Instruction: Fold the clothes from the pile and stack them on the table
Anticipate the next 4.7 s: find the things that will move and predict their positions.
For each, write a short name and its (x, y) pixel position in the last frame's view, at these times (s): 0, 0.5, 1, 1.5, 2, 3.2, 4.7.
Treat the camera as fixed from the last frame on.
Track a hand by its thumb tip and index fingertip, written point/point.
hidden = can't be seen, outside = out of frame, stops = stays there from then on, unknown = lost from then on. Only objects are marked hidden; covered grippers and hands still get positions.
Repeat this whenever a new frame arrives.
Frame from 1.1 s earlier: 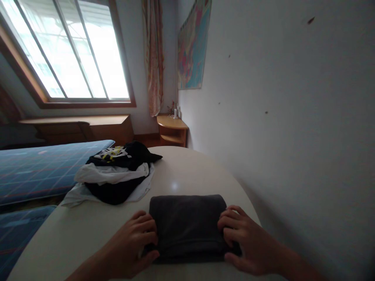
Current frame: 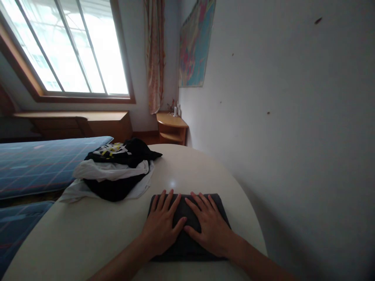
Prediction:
dark grey garment: (187, 226) (187, 226) (187, 226) (189, 223) (202, 185) (210, 163) (205, 157)
left hand: (184, 218)/(181, 196) (177, 211)/(173, 194) (155, 203)/(158, 191) (157, 197)/(157, 186) (165, 207)/(171, 192) (164, 212)/(173, 200) (164, 212)/(173, 200)
right hand: (186, 227)/(186, 199) (197, 200)/(199, 196) (189, 192)/(197, 198) (180, 194)/(191, 196) (202, 164)/(211, 171) (217, 156)/(222, 161) (203, 166)/(200, 159)

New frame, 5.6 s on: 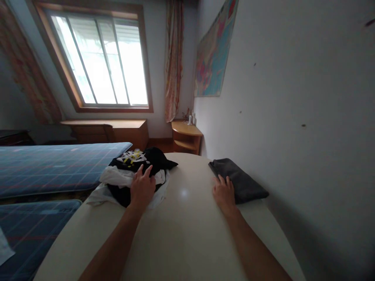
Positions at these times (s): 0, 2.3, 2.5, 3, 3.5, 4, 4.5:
black printed T-shirt: (144, 160) (201, 184) (196, 183) (201, 177) (200, 183) (198, 186) (195, 189)
white garment: (120, 177) (146, 175) (148, 176) (143, 168) (120, 162) (120, 170) (123, 171)
plain black garment: (123, 195) (123, 195) (123, 195) (127, 185) (142, 169) (144, 172) (147, 168)
left hand: (151, 175)/(151, 166) (130, 167)/(128, 158) (159, 177)/(153, 162) (156, 173)/(153, 160) (130, 164)/(112, 155) (142, 170)/(135, 161) (157, 169)/(152, 156)
right hand: (216, 185)/(214, 177) (221, 160)/(219, 154) (191, 184)/(196, 169) (207, 180)/(206, 175) (213, 182)/(204, 172) (205, 188)/(200, 180) (198, 201)/(196, 182)

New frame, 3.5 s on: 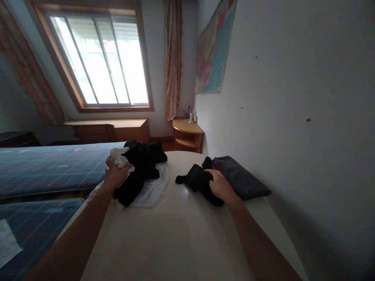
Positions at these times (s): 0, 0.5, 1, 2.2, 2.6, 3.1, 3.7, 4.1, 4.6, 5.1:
black printed T-shirt: (200, 182) (198, 185) (195, 187) (194, 206) stops
white garment: (118, 162) (119, 169) (120, 170) (120, 170) (120, 170) (108, 176) stops
left hand: (129, 163)/(111, 154) (142, 169)/(135, 160) (156, 168)/(151, 154) (179, 192)/(182, 193) (149, 175)/(145, 161) (131, 174)/(128, 164) (154, 162)/(155, 160) (141, 147)/(143, 148) (157, 167)/(157, 167) (157, 171)/(159, 171)
right hand: (213, 180)/(204, 170) (205, 186)/(200, 179) (197, 200)/(196, 181) (192, 204)/(196, 201) (192, 201)/(195, 203) (193, 202)/(196, 202) (195, 202)/(198, 202) (194, 201)/(198, 202) (195, 200)/(199, 202) (198, 216)/(195, 204)

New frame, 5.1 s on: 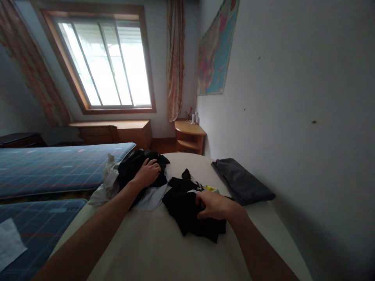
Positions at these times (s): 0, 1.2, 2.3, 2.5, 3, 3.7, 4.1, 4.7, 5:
black printed T-shirt: (194, 210) (197, 201) (211, 194) (213, 196) (204, 210) (202, 201) (199, 202) (196, 217) (199, 210)
left hand: (159, 173)/(161, 173) (180, 180)/(179, 181) (204, 222)/(204, 215) (197, 208)/(198, 211) (183, 192)/(196, 187) (170, 183)/(171, 177) (161, 174)/(160, 168) (179, 196)/(185, 184) (182, 195)/(184, 182)
right hand: (201, 220)/(198, 207) (212, 169)/(213, 172) (228, 155)/(226, 159) (234, 154)/(236, 155) (210, 181)/(212, 167) (221, 163)/(218, 161) (229, 160)/(230, 163) (194, 198)/(192, 181) (219, 163)/(217, 164)

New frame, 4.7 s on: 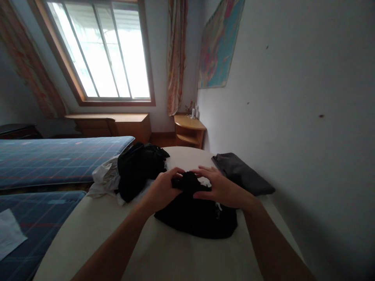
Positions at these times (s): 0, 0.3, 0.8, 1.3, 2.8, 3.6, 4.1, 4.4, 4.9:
black printed T-shirt: (197, 209) (200, 202) (200, 199) (195, 207) (185, 211) (183, 211) (175, 194) (184, 179) (190, 202)
left hand: (180, 189)/(186, 176) (183, 188)/(184, 175) (175, 168)/(174, 171) (180, 172)/(180, 163) (167, 184)/(171, 191) (182, 184)/(186, 184) (153, 158)/(154, 155) (155, 157)/(153, 157) (177, 192)/(173, 181)
right hand: (196, 190)/(194, 173) (222, 155)/(220, 157) (239, 145)/(239, 147) (208, 172)/(206, 174) (211, 202)/(209, 192) (197, 192)/(193, 183) (204, 191)/(204, 189) (230, 151)/(230, 150) (206, 170)/(204, 169)

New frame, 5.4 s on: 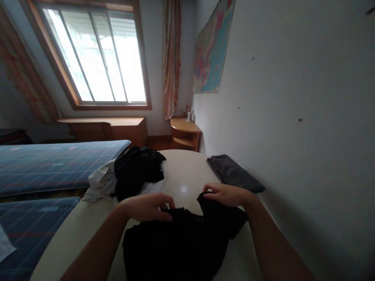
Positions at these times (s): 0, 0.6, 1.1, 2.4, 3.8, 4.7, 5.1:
black printed T-shirt: (182, 244) (180, 215) (179, 215) (181, 199) (181, 199) (182, 196) (182, 194)
left hand: (171, 218)/(172, 215) (163, 185)/(160, 175) (153, 200)/(151, 195) (171, 193)/(174, 185) (159, 199)/(155, 184) (151, 205)/(149, 186) (149, 197)/(152, 189)
right hand: (204, 196)/(203, 197) (209, 179)/(210, 168) (221, 180)/(221, 183) (196, 189)/(198, 187) (211, 191)/(215, 178) (216, 198)/(219, 174) (224, 184)/(231, 170)

